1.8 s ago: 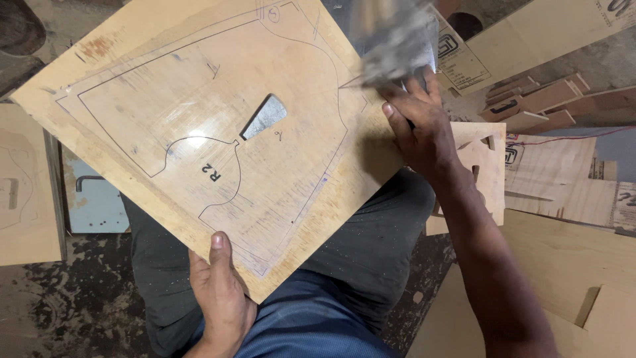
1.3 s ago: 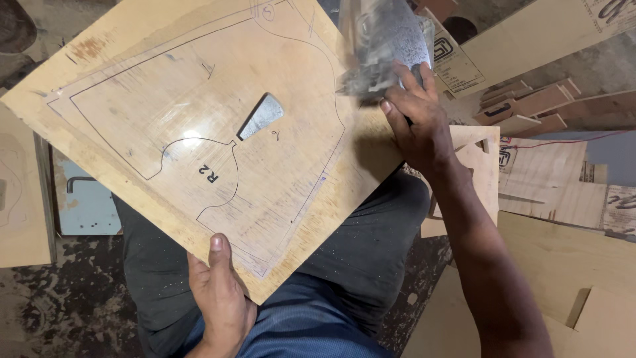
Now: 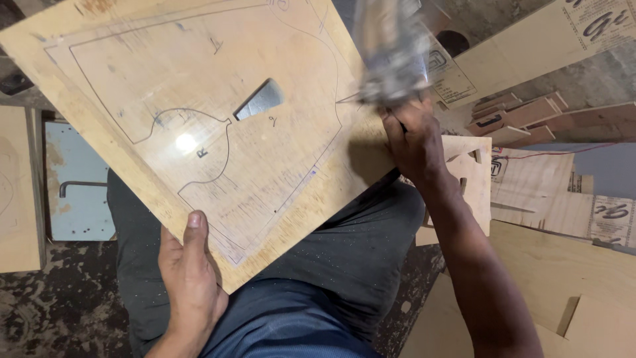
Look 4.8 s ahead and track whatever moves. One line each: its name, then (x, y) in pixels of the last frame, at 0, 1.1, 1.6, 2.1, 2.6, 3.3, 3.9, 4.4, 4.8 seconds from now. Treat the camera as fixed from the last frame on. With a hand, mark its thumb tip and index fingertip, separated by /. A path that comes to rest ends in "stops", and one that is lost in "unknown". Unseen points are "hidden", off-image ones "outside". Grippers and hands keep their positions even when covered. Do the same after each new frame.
plywood board marked R2: (219, 109) (238, 91) (255, 79) (250, 76) (242, 98) (237, 125) (239, 121) (238, 116) (244, 113)
left hand: (194, 216)/(196, 197) (165, 148)/(170, 133) (157, 101)/(168, 90) (157, 91)/(166, 78) (90, 60)/(28, 7) (122, 128)/(113, 123) (126, 129)/(111, 123) (124, 126)/(109, 117) (128, 127)/(107, 115)
right hand: (389, 113)/(385, 116) (388, 117)/(393, 119) (383, 125)/(388, 121) (383, 122)/(388, 107) (395, 104)/(385, 102) (372, 89)/(384, 58) (369, 97)/(367, 82) (371, 92)/(370, 72) (375, 88)/(381, 56)

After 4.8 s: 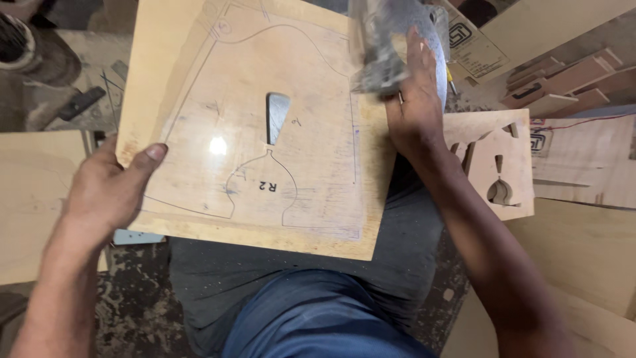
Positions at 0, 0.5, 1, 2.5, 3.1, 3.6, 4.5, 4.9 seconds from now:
plywood board marked R2: (263, 124) (265, 121) (260, 122) (248, 110) (248, 105) (246, 100) (238, 104) (238, 103)
left hand: (160, 148)/(143, 139) (159, 149)/(150, 140) (157, 144)/(144, 139) (147, 131)/(135, 123) (144, 124)/(131, 120) (143, 118)/(132, 116) (137, 106)/(132, 106) (137, 103)/(129, 104)
right hand: (391, 85)/(395, 51) (387, 79)/(385, 57) (385, 79)/(384, 61) (386, 63)/(399, 24) (386, 62)/(404, 14) (370, 64)/(397, 15) (378, 106)/(377, 86) (378, 104)/(385, 74)

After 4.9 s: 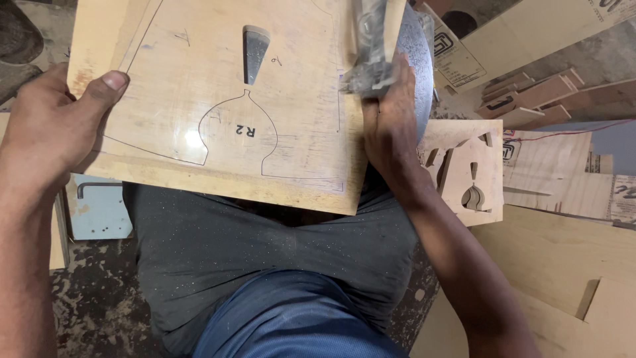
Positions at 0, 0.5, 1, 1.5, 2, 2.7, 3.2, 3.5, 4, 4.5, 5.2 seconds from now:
plywood board marked R2: (229, 85) (227, 79) (232, 75) (227, 74) (235, 68) (232, 64) (240, 50) (243, 50) (246, 51) (250, 63) (285, 72)
left hand: (118, 79)/(109, 81) (116, 75)/(105, 78) (121, 73)/(112, 74) (117, 69)/(106, 67) (119, 63)/(112, 61) (112, 52)/(102, 56) (120, 56)/(111, 56) (122, 60)/(118, 65) (125, 60)/(121, 60) (129, 83)/(123, 67) (124, 113)/(161, 116)
right hand: (371, 93)/(379, 63) (374, 90)/(384, 56) (375, 85)/(371, 76) (379, 81)/(378, 66) (375, 74)/(366, 71) (374, 70)/(372, 62) (375, 65)/(379, 47) (371, 64)/(377, 48) (380, 57)/(377, 48) (406, 66)/(413, 46) (266, 218)/(223, 205)

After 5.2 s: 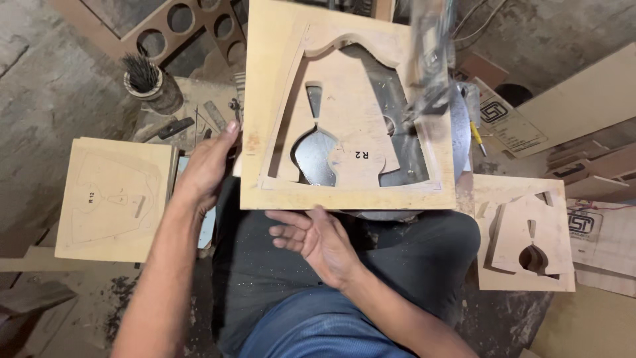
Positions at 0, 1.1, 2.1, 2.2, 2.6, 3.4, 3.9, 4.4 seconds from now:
plywood board marked R2: (348, 109) (464, 152) (368, 86) (372, 84) (368, 91) (365, 92) (358, 92) (357, 92)
bell-shaped plywood cutout: (340, 104) (169, 106) (160, 171) stops
left hand: (237, 125)/(256, 133) (182, 139)/(151, 135) (385, 177)/(366, 102) (390, 172)/(370, 98) (382, 164)/(382, 104) (386, 164)/(381, 100) (386, 161)/(380, 97) (383, 154)/(377, 97)
right hand: (319, 212)/(287, 202) (413, 210)/(410, 203) (473, 139)/(480, 124) (452, 150)/(463, 127) (390, 146)/(421, 114) (394, 142)/(427, 110) (392, 136)/(416, 112) (391, 140)/(409, 113)

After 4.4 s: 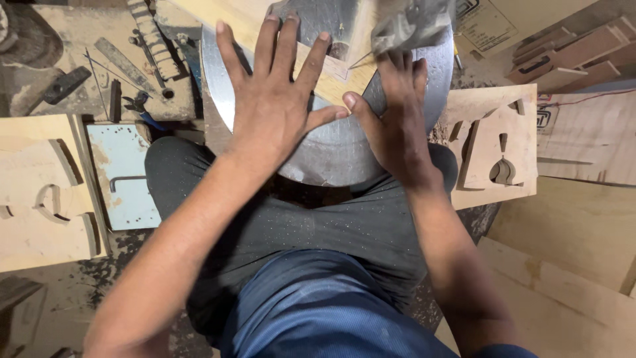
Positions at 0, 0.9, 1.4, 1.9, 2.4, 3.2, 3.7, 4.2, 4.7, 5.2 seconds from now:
plywood board marked R2: (293, 35) (228, 43) (229, 44) (208, 48) (196, 113) (241, 183) (247, 181) (250, 173) (236, 172) (180, 38)
left hand: (340, 116)/(321, 38) (302, 114)/(300, 74) (303, 113)/(300, 72) (220, 29)/(195, 15) (67, 83)/(68, 78) (161, 254)/(171, 245) (170, 253)/(179, 244) (174, 249)/(183, 242) (145, 236)/(130, 236) (275, 81)/(229, 42)
right hand: (348, 97)/(367, 56) (349, 101)/(360, 74) (348, 99)/(356, 87) (353, 92)/(357, 60) (367, 77)/(366, 66) (363, 53)/(355, 33) (361, 46)/(371, 17) (357, 44)/(356, 32) (358, 60)/(354, 46) (368, 100)/(353, 68)

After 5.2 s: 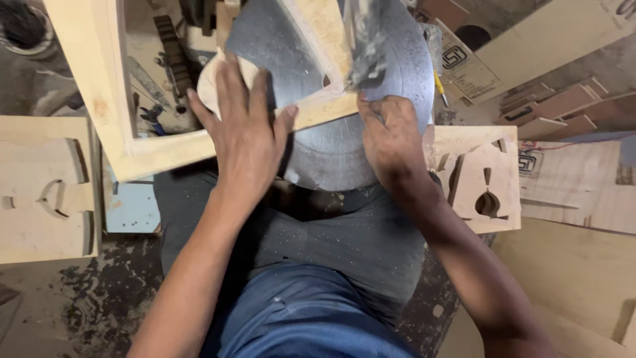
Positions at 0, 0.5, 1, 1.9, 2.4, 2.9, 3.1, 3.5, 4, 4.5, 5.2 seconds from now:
plywood board marked R2: (214, 60) (304, 58) (303, 90) (307, 90) (307, 95) (305, 94) (305, 93) (304, 93) (304, 92) (282, 89) (241, 89)
left hand: (290, 102)/(254, 67) (306, 45)/(288, 20) (271, 111)/(282, 61) (300, 196)/(304, 109) (293, 193)/(305, 105) (299, 187)/(305, 101) (300, 187)/(305, 99) (294, 187)/(304, 100) (292, 186)/(304, 98) (307, 190)/(304, 102) (316, 195)/(310, 132)
right hand: (370, 125)/(359, 97) (349, 164)/(343, 134) (401, 138)/(404, 114) (348, 129)/(379, 81) (348, 127)/(381, 79) (349, 124)/(368, 84) (349, 120)/(378, 72) (347, 121)/(382, 76) (347, 121)/(375, 79) (350, 123)/(364, 91) (361, 110)/(358, 106)

